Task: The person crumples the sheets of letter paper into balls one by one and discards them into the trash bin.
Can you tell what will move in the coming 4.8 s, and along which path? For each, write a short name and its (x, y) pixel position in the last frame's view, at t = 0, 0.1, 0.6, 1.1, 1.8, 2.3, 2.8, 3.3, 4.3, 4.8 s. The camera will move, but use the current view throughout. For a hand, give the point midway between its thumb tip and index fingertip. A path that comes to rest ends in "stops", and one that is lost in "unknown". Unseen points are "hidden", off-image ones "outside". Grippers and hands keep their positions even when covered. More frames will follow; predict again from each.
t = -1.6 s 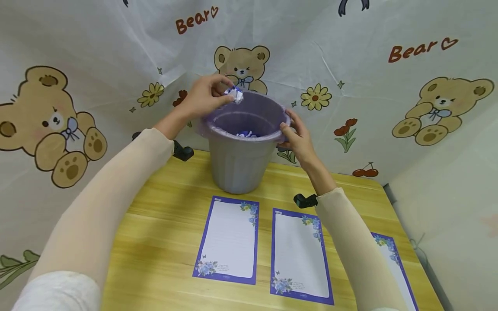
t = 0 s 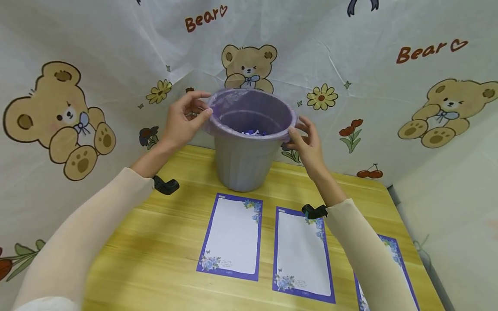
purple-bordered floral letter paper: (232, 236) (232, 236) (232, 236) (232, 236) (232, 236) (233, 234) (233, 234) (233, 234) (253, 227) (270, 229)
left hand: (212, 103) (210, 109) (209, 142) (223, 183) (224, 224) (220, 231) (220, 231) (219, 235) (233, 224) (244, 217)
right hand: (299, 122) (299, 126) (285, 158) (270, 191) (258, 227) (256, 236) (256, 235) (255, 237) (282, 228) (304, 222)

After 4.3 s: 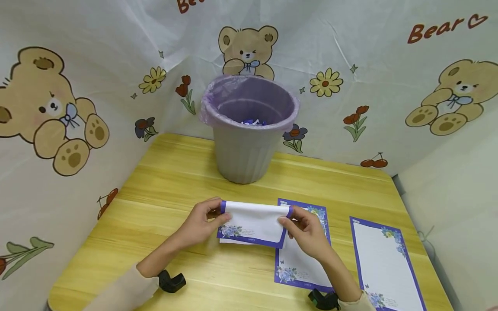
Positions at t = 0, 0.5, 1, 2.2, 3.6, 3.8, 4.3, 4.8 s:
purple-bordered floral letter paper: (254, 222) (271, 225) (273, 226) (269, 245) (269, 230) stops
left hand: (233, 218) (245, 212) (249, 212) (267, 229) (262, 226) (262, 226) (265, 223) (269, 226)
right hand: (284, 222) (307, 216) (308, 222) unknown

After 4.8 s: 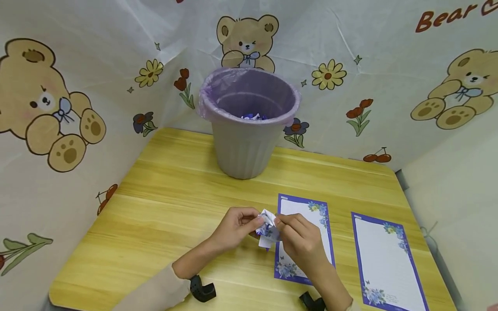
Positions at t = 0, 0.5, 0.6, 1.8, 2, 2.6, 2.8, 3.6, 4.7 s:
right hand: (280, 224) (270, 232) (269, 233) (275, 229) (275, 230) (274, 229) (269, 233) (273, 230) (283, 232)

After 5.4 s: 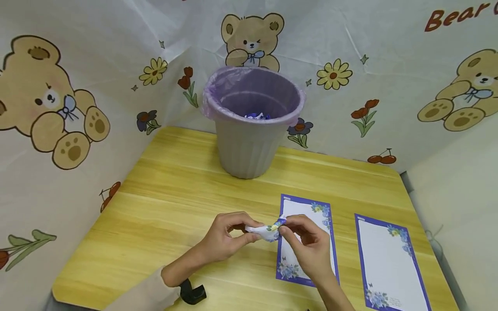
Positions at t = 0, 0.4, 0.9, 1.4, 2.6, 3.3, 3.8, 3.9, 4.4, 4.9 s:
purple-bordered floral letter paper: (268, 231) (264, 227) (266, 226) (266, 226) (271, 220) (269, 226) (263, 229) (263, 229) (261, 226) (258, 221)
left hand: (263, 234) (262, 231) (264, 231) (266, 230) (262, 230) (269, 231) (263, 232) (263, 232) (260, 229) (256, 223)
right hand: (286, 230) (272, 231) (275, 230) (277, 229) (279, 222) (275, 232) (270, 236) (270, 237) (270, 231) (281, 211)

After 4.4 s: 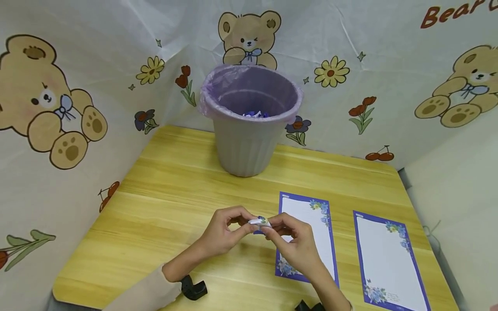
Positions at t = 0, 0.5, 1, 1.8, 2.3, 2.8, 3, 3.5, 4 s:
purple-bordered floral letter paper: (260, 224) (257, 219) (254, 221) (252, 223) (251, 224) (251, 226) stops
left hand: (259, 227) (255, 221) (253, 222) (251, 225) (249, 226) (250, 229) stops
right hand: (269, 229) (279, 208) (291, 182) (295, 155) (295, 141) (306, 113) (303, 107) (293, 96) (297, 91)

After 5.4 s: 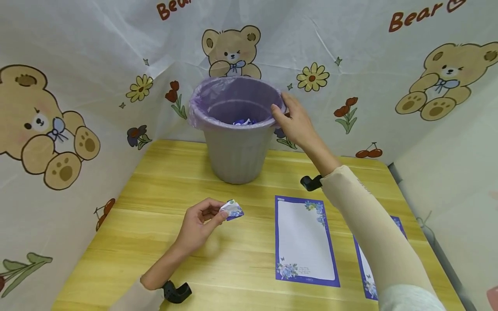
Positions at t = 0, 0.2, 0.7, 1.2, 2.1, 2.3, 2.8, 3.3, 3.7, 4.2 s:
purple-bordered floral letter paper: (232, 210) (231, 204) (228, 181) (227, 165) (225, 137) (224, 131) (227, 109) (225, 96) (228, 91) (232, 95)
left hand: (229, 213) (228, 206) (226, 184) (225, 170) (222, 140) (221, 133) (224, 111) (224, 96) (229, 92) (234, 97)

